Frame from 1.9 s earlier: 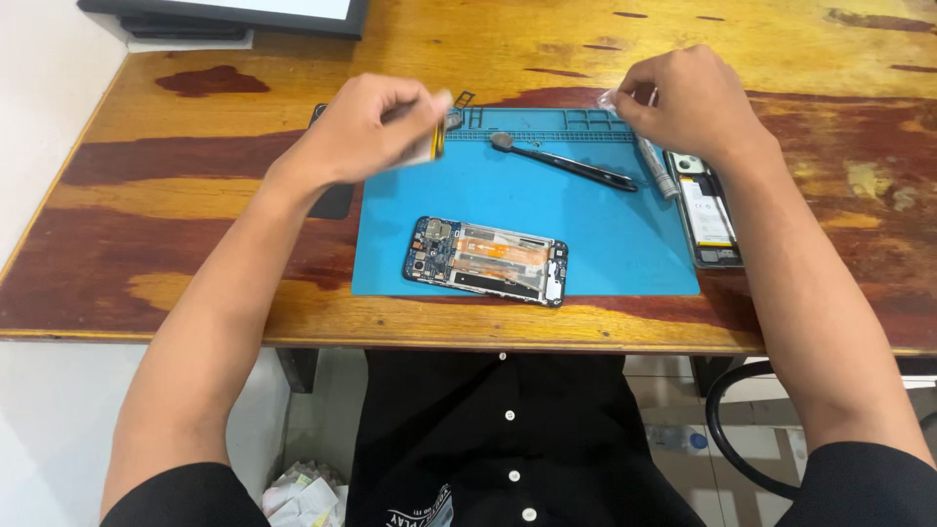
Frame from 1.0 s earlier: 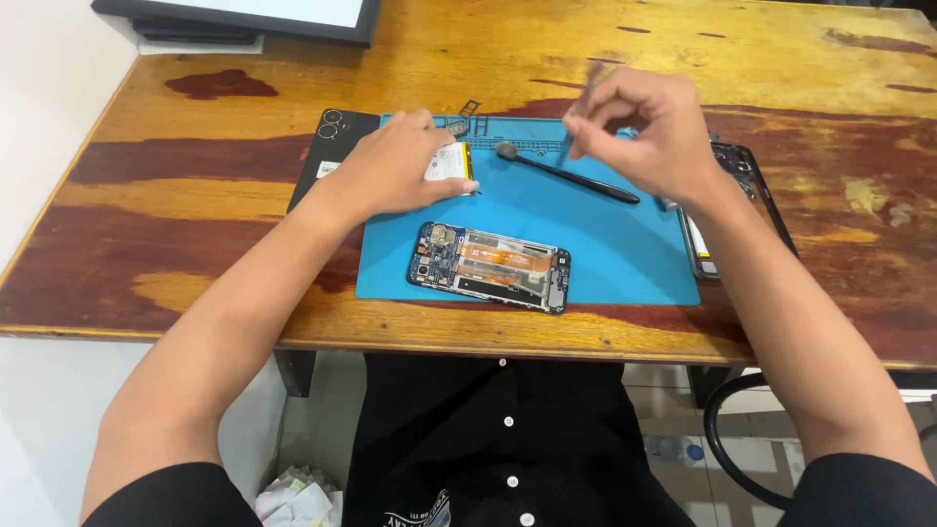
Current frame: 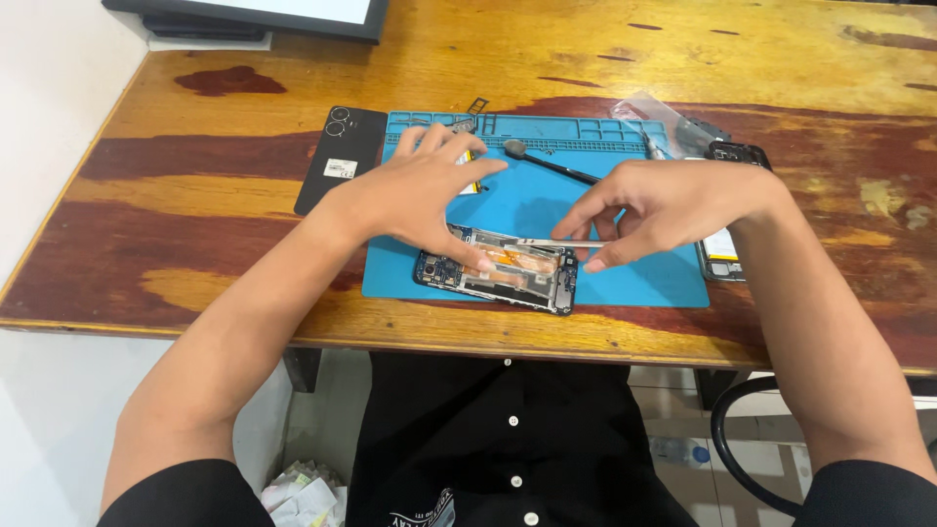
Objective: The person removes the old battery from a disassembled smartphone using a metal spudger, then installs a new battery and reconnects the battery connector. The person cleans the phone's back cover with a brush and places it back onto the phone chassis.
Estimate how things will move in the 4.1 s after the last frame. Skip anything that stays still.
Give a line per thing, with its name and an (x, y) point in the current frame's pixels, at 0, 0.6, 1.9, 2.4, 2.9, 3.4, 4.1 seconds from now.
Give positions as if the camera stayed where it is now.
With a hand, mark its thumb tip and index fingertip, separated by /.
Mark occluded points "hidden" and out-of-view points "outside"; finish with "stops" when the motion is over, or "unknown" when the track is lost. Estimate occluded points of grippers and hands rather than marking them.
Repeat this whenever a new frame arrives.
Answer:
right hand: (593, 272)/(550, 246) (583, 257)/(540, 243) (575, 253)/(570, 250) (584, 230)/(585, 242) (571, 237)/(580, 252) (566, 249)/(590, 257) (568, 267)/(600, 274)

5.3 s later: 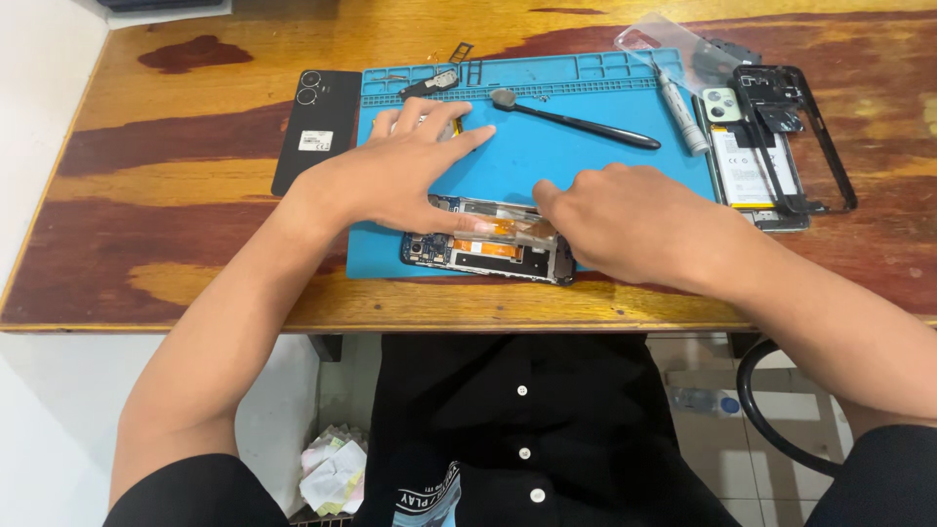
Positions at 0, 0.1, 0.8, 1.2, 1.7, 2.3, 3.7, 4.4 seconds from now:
thin metal spudger: (524, 209) (522, 208) (541, 200) (544, 174) (538, 171) (550, 156) (590, 238) (584, 201)
left hand: (477, 243)/(486, 134) (476, 242)/(483, 133) (481, 239)/(477, 209) (481, 236)/(481, 203) (483, 232)/(485, 201) (486, 230)/(488, 198) (486, 245)/(465, 209) (492, 247)/(510, 216)
right hand: (572, 224)/(566, 209) (573, 231)/(562, 210) (597, 208)/(590, 198) (532, 219)/(547, 193) (543, 209)/(545, 206) (537, 205)/(585, 185) (570, 246)/(576, 230) (598, 215)/(609, 203)

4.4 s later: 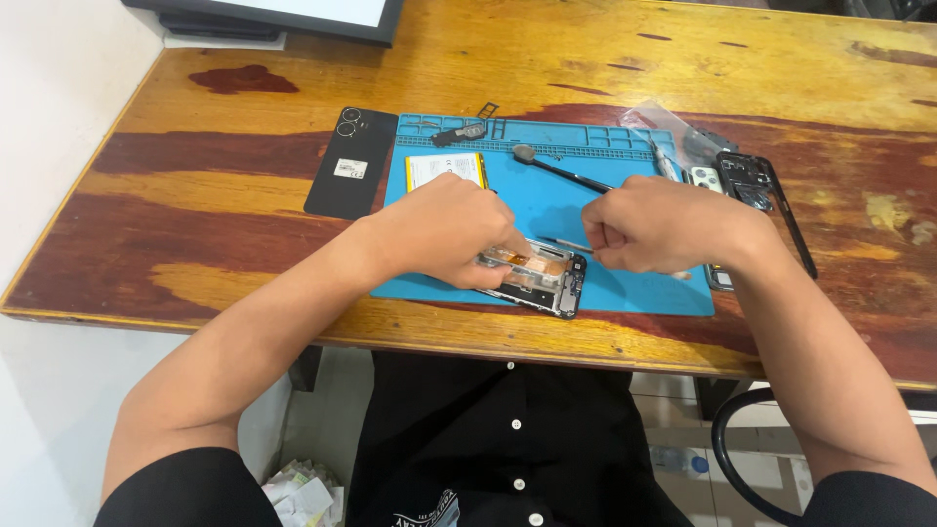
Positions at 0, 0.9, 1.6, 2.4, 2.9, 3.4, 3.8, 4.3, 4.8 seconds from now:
thin metal spudger: (590, 249) (577, 198) (572, 202) (571, 217) (569, 222) (576, 221) (554, 226) (540, 199) (544, 207)
left hand: (506, 280)/(524, 255) (508, 271)/(536, 244) (508, 264)/(542, 239) (509, 269)/(503, 234) (513, 264)/(498, 244) (512, 263)/(500, 239) (509, 262)/(506, 236) (507, 257)/(532, 239) (508, 259)/(529, 243)
right hand: (602, 262)/(611, 254) (552, 251)/(573, 240) (552, 248)/(568, 241) (546, 251)/(566, 233) (547, 246)/(558, 220) (554, 245)/(563, 219) (551, 247)/(539, 221) (554, 211)/(542, 197) (551, 212)/(540, 200)

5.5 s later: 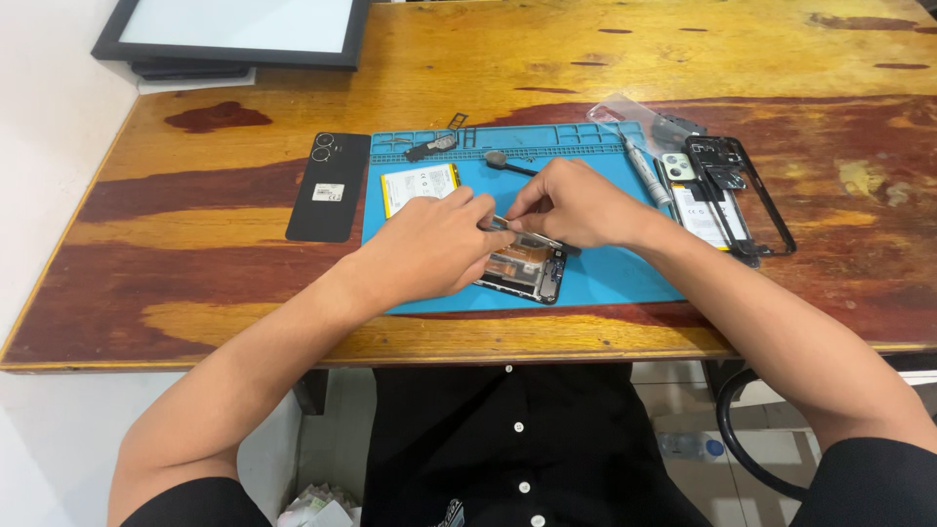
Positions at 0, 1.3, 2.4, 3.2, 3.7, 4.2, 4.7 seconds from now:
left hand: (481, 260)/(501, 238) (470, 262)/(482, 238) (478, 261)/(485, 246) (487, 269)/(502, 242) (475, 268)/(511, 227) (476, 275)/(504, 232) (483, 271)/(510, 223)
right hand: (519, 228)/(513, 221) (514, 230)/(511, 228) (530, 229)/(529, 227) (532, 228)/(527, 231) (535, 216)/(529, 217) (520, 219)/(522, 218) (517, 222)/(518, 217)

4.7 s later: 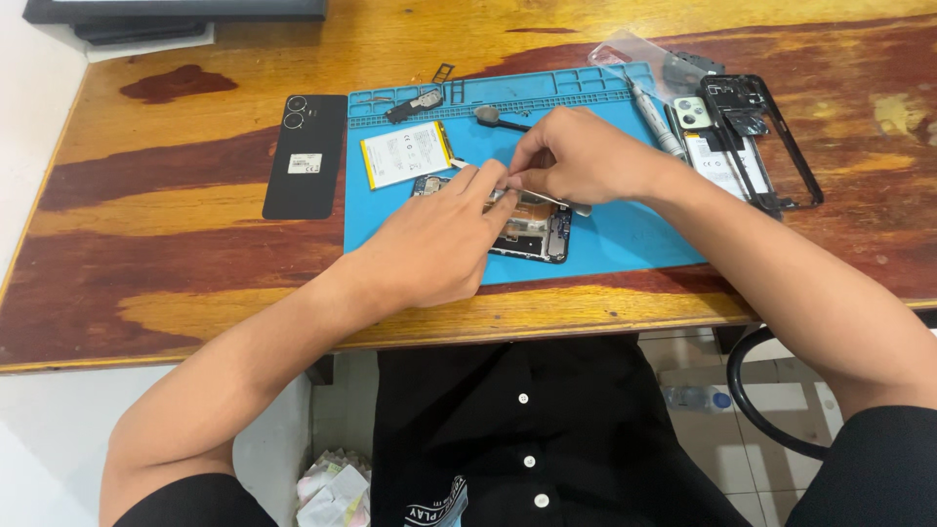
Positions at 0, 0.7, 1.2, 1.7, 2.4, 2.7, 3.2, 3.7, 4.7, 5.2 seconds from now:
white phone battery with yellow edges: (406, 154) (406, 154) (406, 154) (406, 154) (406, 154) (406, 154) (407, 155) (397, 155) (401, 118) (488, 119)
thin metal spudger: (520, 187) (521, 189) (513, 187) (510, 184) (514, 155) (529, 155) (528, 153) (516, 161) (500, 164) (492, 165)
opened smartphone chassis with orange flex cables: (490, 220) (489, 219) (488, 218) (487, 219) (491, 222) (492, 222) (485, 222) (485, 222) (464, 227) (487, 228)
left hand: (477, 242)/(504, 187) (469, 243)/(511, 192) (464, 218)/(474, 206) (460, 230)/(475, 193) (479, 234)/(473, 186) (487, 241)/(471, 189) (416, 168)/(408, 116) (405, 156)/(387, 134) (412, 96)/(388, 49) (494, 189)/(464, 114)
right hand: (513, 185)/(515, 179) (514, 189)/(515, 185) (512, 188)/(517, 186) (513, 186)/(519, 181) (516, 153)/(524, 153) (517, 195)/(534, 189) (510, 193)/(533, 193) (527, 171)/(532, 159) (474, 280)/(460, 233) (509, 119)/(507, 115)

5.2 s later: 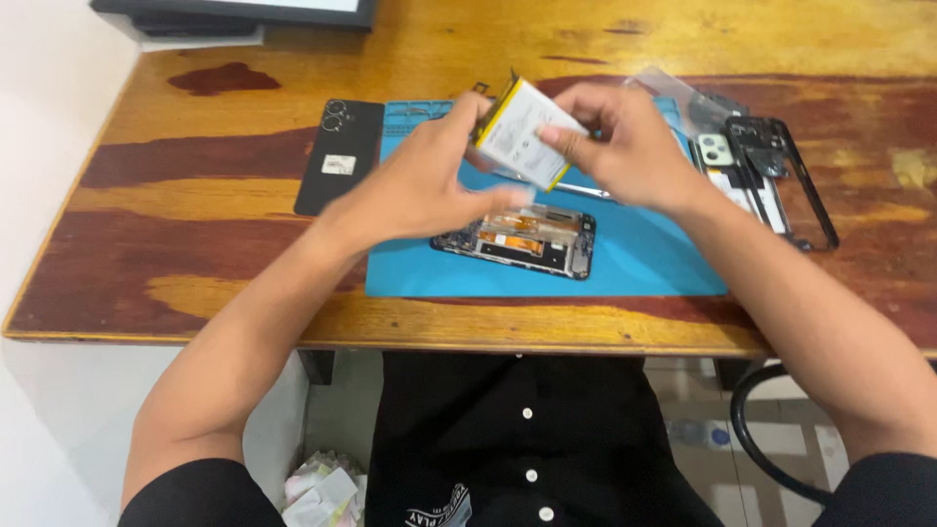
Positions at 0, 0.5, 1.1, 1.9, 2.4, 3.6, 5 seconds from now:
white phone battery with yellow edges: (527, 135) (545, 133) (535, 221) (533, 238) (530, 237) (523, 247) (525, 253)
left hand: (525, 202)/(501, 129) (487, 271)/(498, 241) (484, 268)/(481, 256) (500, 271)/(522, 207) (501, 269)/(524, 210) (476, 268)/(499, 205) (457, 295)/(469, 213)
right hand: (542, 137)/(539, 133) (561, 129)/(555, 128) (537, 221)/(536, 215) (558, 196)/(543, 213) (556, 219)/(556, 210) (528, 250)/(528, 208) (501, 266)/(477, 226)

